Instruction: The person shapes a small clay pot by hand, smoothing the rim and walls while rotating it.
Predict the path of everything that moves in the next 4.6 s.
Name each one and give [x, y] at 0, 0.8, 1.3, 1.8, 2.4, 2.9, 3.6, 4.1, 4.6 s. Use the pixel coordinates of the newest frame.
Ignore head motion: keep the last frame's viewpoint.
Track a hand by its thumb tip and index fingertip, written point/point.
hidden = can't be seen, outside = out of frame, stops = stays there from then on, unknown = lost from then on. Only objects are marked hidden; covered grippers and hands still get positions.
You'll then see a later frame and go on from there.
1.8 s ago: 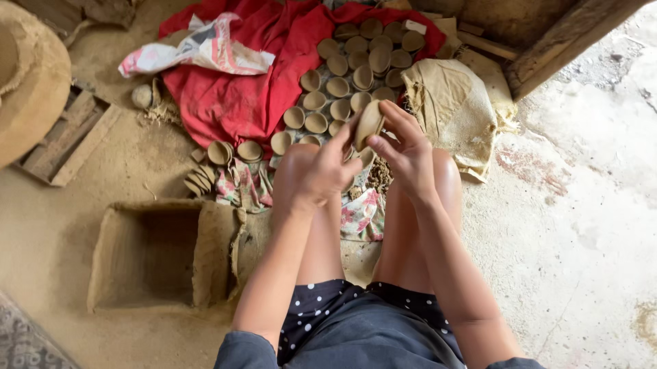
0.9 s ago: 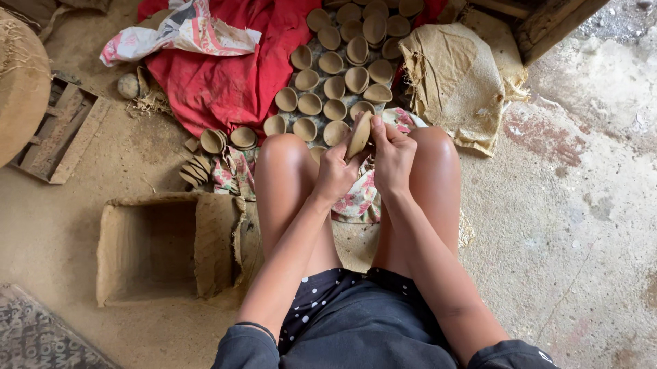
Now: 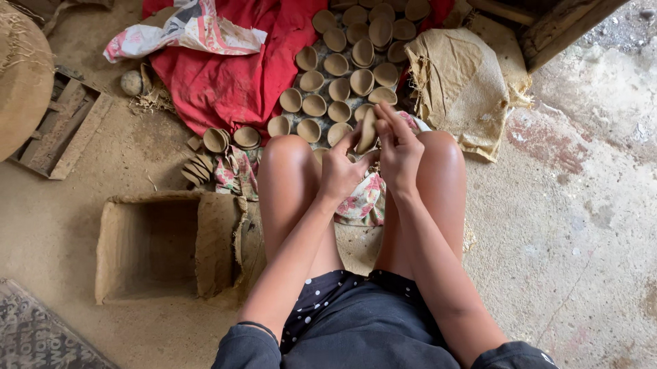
small brown clay pot: [366, 130] [364, 129] [368, 136] [373, 133] [369, 135] [362, 141] [365, 146] [367, 143] [362, 139]
left hand: [373, 152]/[365, 127] [371, 146]/[376, 136] [375, 154]/[375, 138] [375, 151]/[375, 132] [376, 156]/[376, 139] [371, 158]/[365, 141] [374, 162]/[372, 147] [368, 153]/[364, 137] [363, 149]/[355, 130]
right hand: [380, 122]/[385, 103] [373, 136]/[380, 109] [381, 129]/[382, 112] [389, 123]/[389, 108] [390, 125]/[394, 119] [380, 144]/[376, 131] [390, 147]/[377, 136] [394, 149]/[399, 142] [374, 157]/[375, 149]

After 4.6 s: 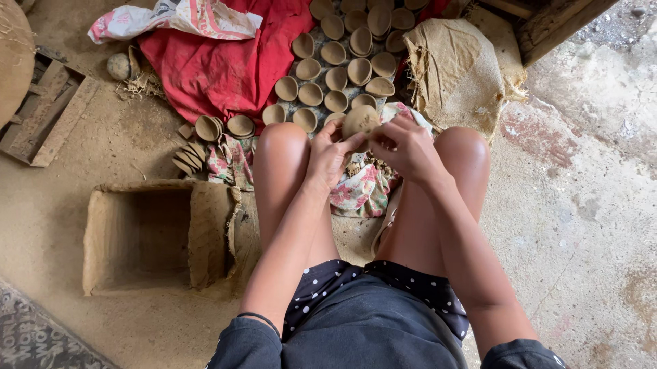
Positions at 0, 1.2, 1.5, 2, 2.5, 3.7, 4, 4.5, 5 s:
left hand: [361, 136]/[354, 118] [348, 121]/[357, 120] [348, 123]/[356, 122] [347, 121]/[355, 117] [348, 121]/[356, 121] [356, 124]/[363, 120] [360, 129]/[364, 127] [357, 125]/[363, 124] [354, 127]/[361, 124]
right hand: [373, 144]/[375, 136] [360, 142]/[365, 119] [361, 144]/[369, 114] [359, 135]/[378, 99] [369, 127]/[380, 108] [360, 141]/[375, 113] [370, 132]/[376, 113] [365, 143]/[374, 116] [366, 132]/[375, 112]

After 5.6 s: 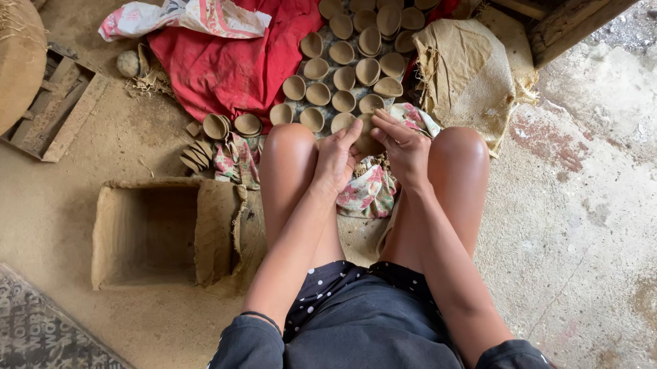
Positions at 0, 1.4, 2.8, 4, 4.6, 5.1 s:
right hand: [372, 129]/[375, 111] [360, 149]/[381, 110] [417, 114]/[426, 97] [375, 127]/[382, 105] [364, 140]/[387, 109] [369, 125]/[395, 106]

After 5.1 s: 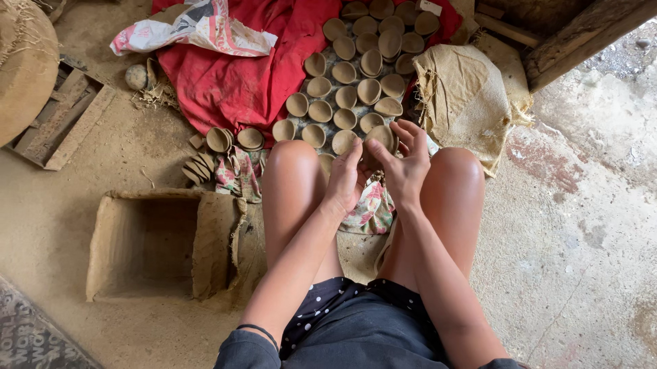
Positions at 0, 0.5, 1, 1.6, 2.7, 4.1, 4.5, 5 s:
small brown clay pot: [378, 147] [377, 153] [377, 151] [377, 147] [374, 148] [360, 118] [348, 125] [353, 133]
left hand: [356, 141]/[373, 144] [360, 145]/[375, 142] [354, 143]/[368, 142] [355, 138]/[368, 143] [356, 143]/[366, 143] [332, 97]/[351, 100] [323, 93]/[344, 96] [337, 100]/[361, 107]
right hand: [372, 144]/[398, 126] [393, 133]/[410, 125] [397, 126]/[411, 118] [377, 147]/[405, 123] [383, 146]/[402, 125] [438, 111]/[419, 103] [380, 126]/[369, 125] [379, 142]/[357, 119]

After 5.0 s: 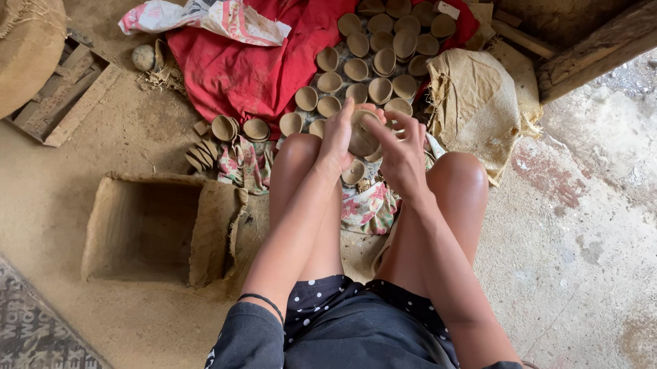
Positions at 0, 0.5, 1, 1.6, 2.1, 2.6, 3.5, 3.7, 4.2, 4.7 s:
small brown clay pot: [362, 133] [359, 144] [359, 146] [360, 148] [368, 129] [370, 128] [368, 158] [382, 133] [371, 128] [364, 126]
left hand: [347, 98]/[371, 107] [357, 108]/[375, 129] [359, 108]/[376, 128] [359, 110]/[379, 128] [350, 100]/[374, 112] [348, 99]/[372, 108] [362, 107]/[372, 116] [349, 97]/[377, 109] [348, 102]/[376, 109] [342, 101]/[369, 110]
right hand: [388, 145]/[368, 120] [397, 156]/[366, 137] [395, 164]/[361, 146] [387, 163]/[364, 157] [363, 140]/[393, 120] [366, 134]/[393, 115] [374, 153]/[378, 117] [397, 123]/[398, 112] [362, 138]/[381, 125] [364, 140]/[373, 129]

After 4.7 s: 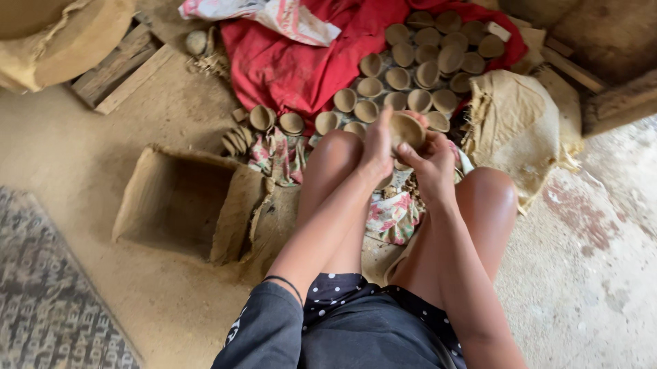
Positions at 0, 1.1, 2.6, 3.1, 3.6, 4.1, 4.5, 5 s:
small brown clay pot: [406, 133] [411, 138] [420, 138] [419, 136] [416, 135] [412, 130] [410, 131] [409, 160]
left hand: [387, 106]/[413, 118] [397, 111]/[423, 118] [407, 114]/[434, 123] [402, 111]/[430, 120] [400, 110]/[428, 117] [391, 105]/[419, 110] [387, 104]/[414, 107] [399, 114]/[418, 127]
right hand: [405, 147]/[414, 138] [423, 130]/[427, 131] [417, 129]/[426, 135] [414, 126]/[438, 114] [426, 121]/[426, 120] [407, 136]/[429, 125] [413, 140]/[425, 124] [421, 149]/[424, 123]

